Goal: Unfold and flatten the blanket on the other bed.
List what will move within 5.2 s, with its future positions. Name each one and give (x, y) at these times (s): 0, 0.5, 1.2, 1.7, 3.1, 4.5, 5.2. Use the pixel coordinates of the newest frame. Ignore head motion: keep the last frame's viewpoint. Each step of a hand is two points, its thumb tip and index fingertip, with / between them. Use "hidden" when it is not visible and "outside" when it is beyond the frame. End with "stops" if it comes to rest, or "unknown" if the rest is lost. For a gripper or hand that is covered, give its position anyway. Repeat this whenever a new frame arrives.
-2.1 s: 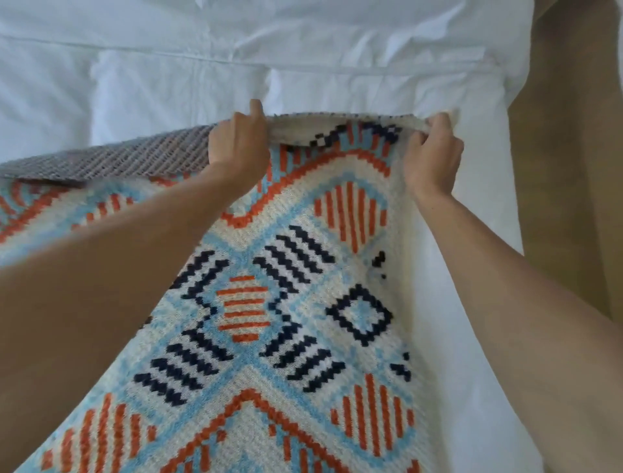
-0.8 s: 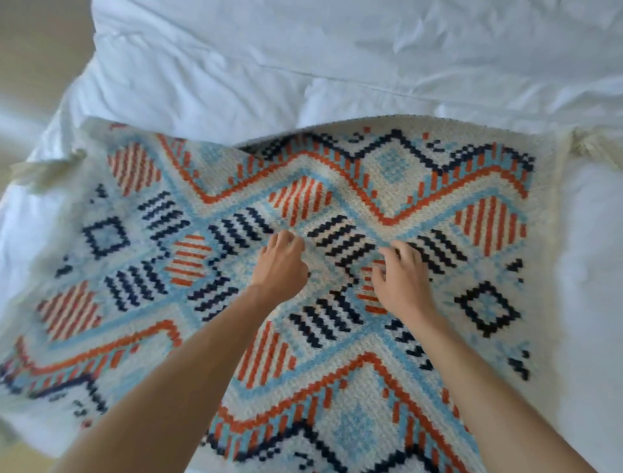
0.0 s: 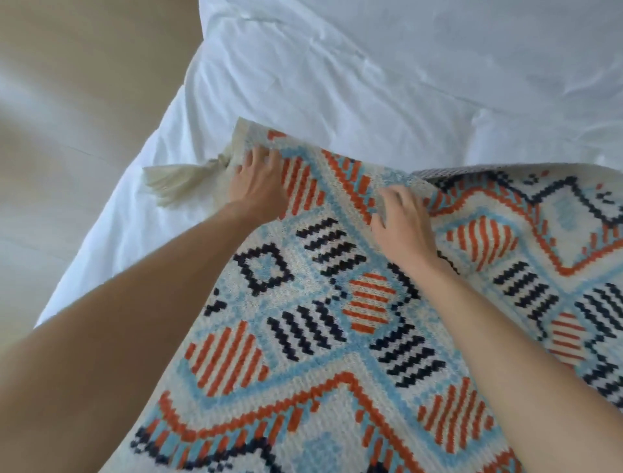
patterned woven blanket with tassels: (419, 322) (420, 317) (431, 321) (451, 310) (466, 308) (466, 373) (487, 339)
left hand: (274, 185)/(278, 149) (267, 156)/(269, 145) (247, 206)/(244, 198) (258, 101)/(258, 48) (264, 221)/(265, 206) (72, 465)/(74, 435) outside/(431, 448)
right hand: (378, 212)/(380, 187) (350, 177)/(349, 158) (366, 207)/(362, 199) (383, 113)/(383, 79) (360, 245)/(360, 226) outside outside

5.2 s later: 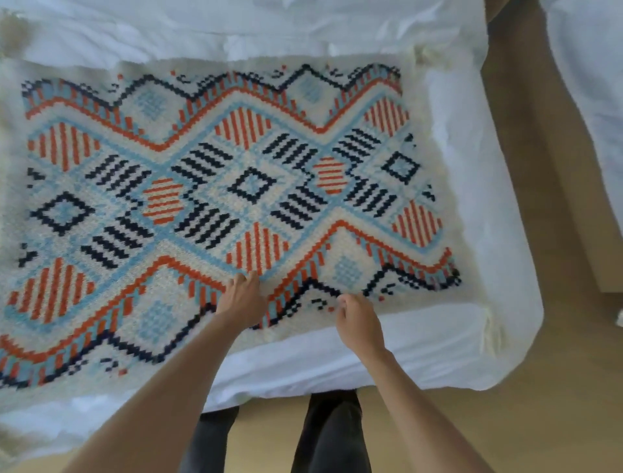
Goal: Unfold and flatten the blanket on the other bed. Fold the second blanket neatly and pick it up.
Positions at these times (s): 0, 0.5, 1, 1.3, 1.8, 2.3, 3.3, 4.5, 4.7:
patterned woven blanket with tassels: (251, 184) (284, 184) (301, 182) (281, 181) (228, 195) (172, 209) (128, 221) (145, 221) (145, 221)
left hand: (254, 294)/(254, 279) (422, 283)/(417, 268) (459, 224)/(437, 218) (415, 190)/(413, 170) (257, 195)/(261, 200) (157, 230)/(164, 233) outside outside outside
right hand: (342, 304)/(338, 310) (488, 288)/(484, 277) (459, 270)/(462, 264) (400, 282)/(399, 275) (266, 310)/(267, 306) (172, 349)/(173, 342) outside outside outside

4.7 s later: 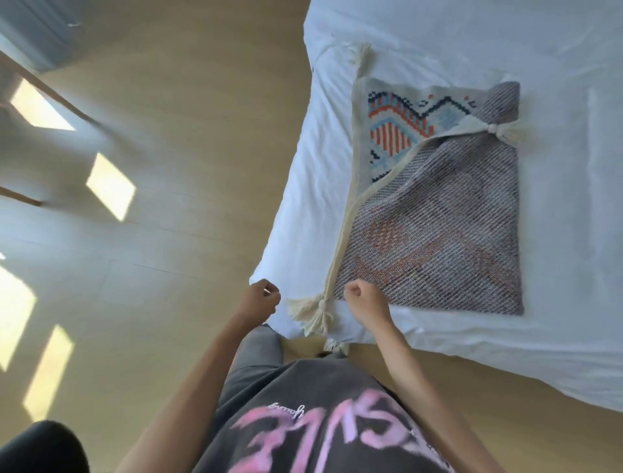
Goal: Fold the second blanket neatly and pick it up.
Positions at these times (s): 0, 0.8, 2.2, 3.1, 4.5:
patterned woven blanket with tassels: (435, 200) (435, 200) (435, 200) (433, 185) (434, 161)
left hand: (274, 296)/(276, 296) (132, 176)/(135, 178) (399, 46)/(390, 50) (456, 125)/(468, 137) (361, 80)/(374, 84)
right hand: (349, 290)/(343, 292) (218, 181)/(215, 189) (385, 104)/(375, 110) (403, 167)/(411, 178) (350, 153)/(363, 149)

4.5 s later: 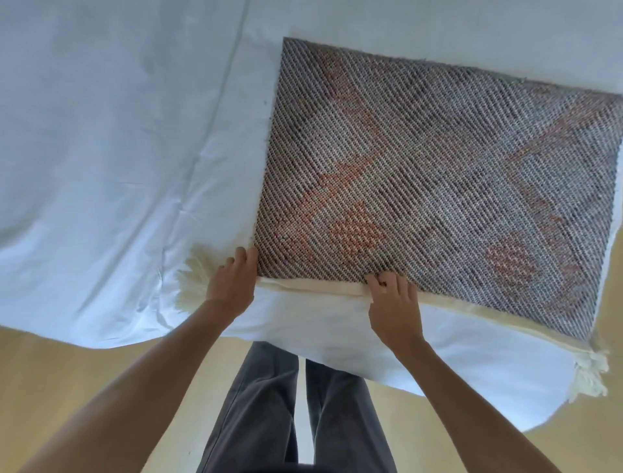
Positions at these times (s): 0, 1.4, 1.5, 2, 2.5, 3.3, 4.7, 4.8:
patterned woven blanket with tassels: (433, 185) (435, 185) (435, 185) (459, 197) (468, 197) (383, 182) (350, 170) (351, 171)
left hand: (247, 276)/(251, 251) (401, 284)/(404, 257) (443, 288)/(443, 264) (512, 303)/(518, 285) (595, 265)/(573, 257) (390, 158)/(379, 137) (261, 270)/(251, 264) (247, 276)/(242, 266)
right hand: (387, 307)/(376, 284) (521, 315)/(522, 302) (558, 323)/(567, 308) (575, 338)/(576, 334) (567, 318)/(574, 315) (363, 282)/(366, 277) (282, 260)/(278, 251) (282, 261)/(276, 253)

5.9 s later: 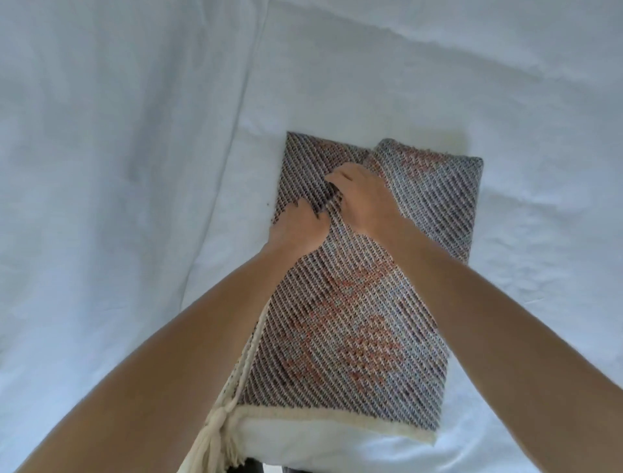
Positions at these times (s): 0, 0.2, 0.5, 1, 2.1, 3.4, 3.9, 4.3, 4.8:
patterned woven blanket with tassels: (360, 283) (361, 281) (366, 281) (366, 283) (363, 275) (362, 278) (367, 316) (355, 353) (343, 356)
left hand: (322, 211)/(309, 213) (337, 219)/(327, 208) (381, 281)/(375, 265) (365, 263)/(357, 253) (325, 200)/(317, 167) (322, 160)/(327, 137) (314, 223)/(311, 204) (273, 394)/(281, 384) (290, 430)/(283, 396)
right hand: (346, 197)/(328, 172) (345, 209)/(333, 188) (393, 258)/(379, 227) (387, 221)/(384, 212) (406, 201)/(422, 180) (435, 174)/(443, 167) (462, 250)/(474, 232) (435, 423)/(438, 396) (408, 467)/(407, 439)

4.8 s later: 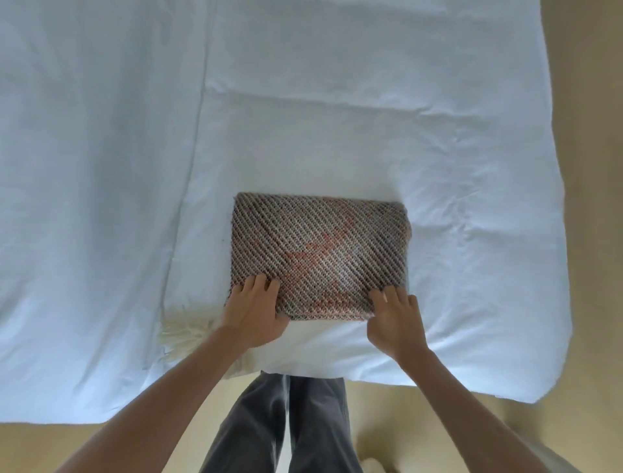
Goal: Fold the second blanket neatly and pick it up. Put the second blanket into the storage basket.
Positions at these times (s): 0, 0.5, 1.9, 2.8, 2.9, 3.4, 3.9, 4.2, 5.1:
patterned woven blanket with tassels: (319, 257) (321, 255) (321, 255) (313, 264) (300, 273) (196, 349) outside outside outside
left hand: (280, 310)/(272, 290) (310, 243)/(294, 212) (270, 265)/(252, 239) (255, 262)/(247, 257) (234, 273)/(229, 268) (92, 392)/(92, 378) outside outside outside
right hand: (384, 328)/(379, 306) (339, 244)/(357, 217) (361, 260)/(375, 236) (368, 258)/(379, 254) (365, 263)/(375, 255) (270, 295)/(295, 260) (127, 433)/(146, 361) outside outside

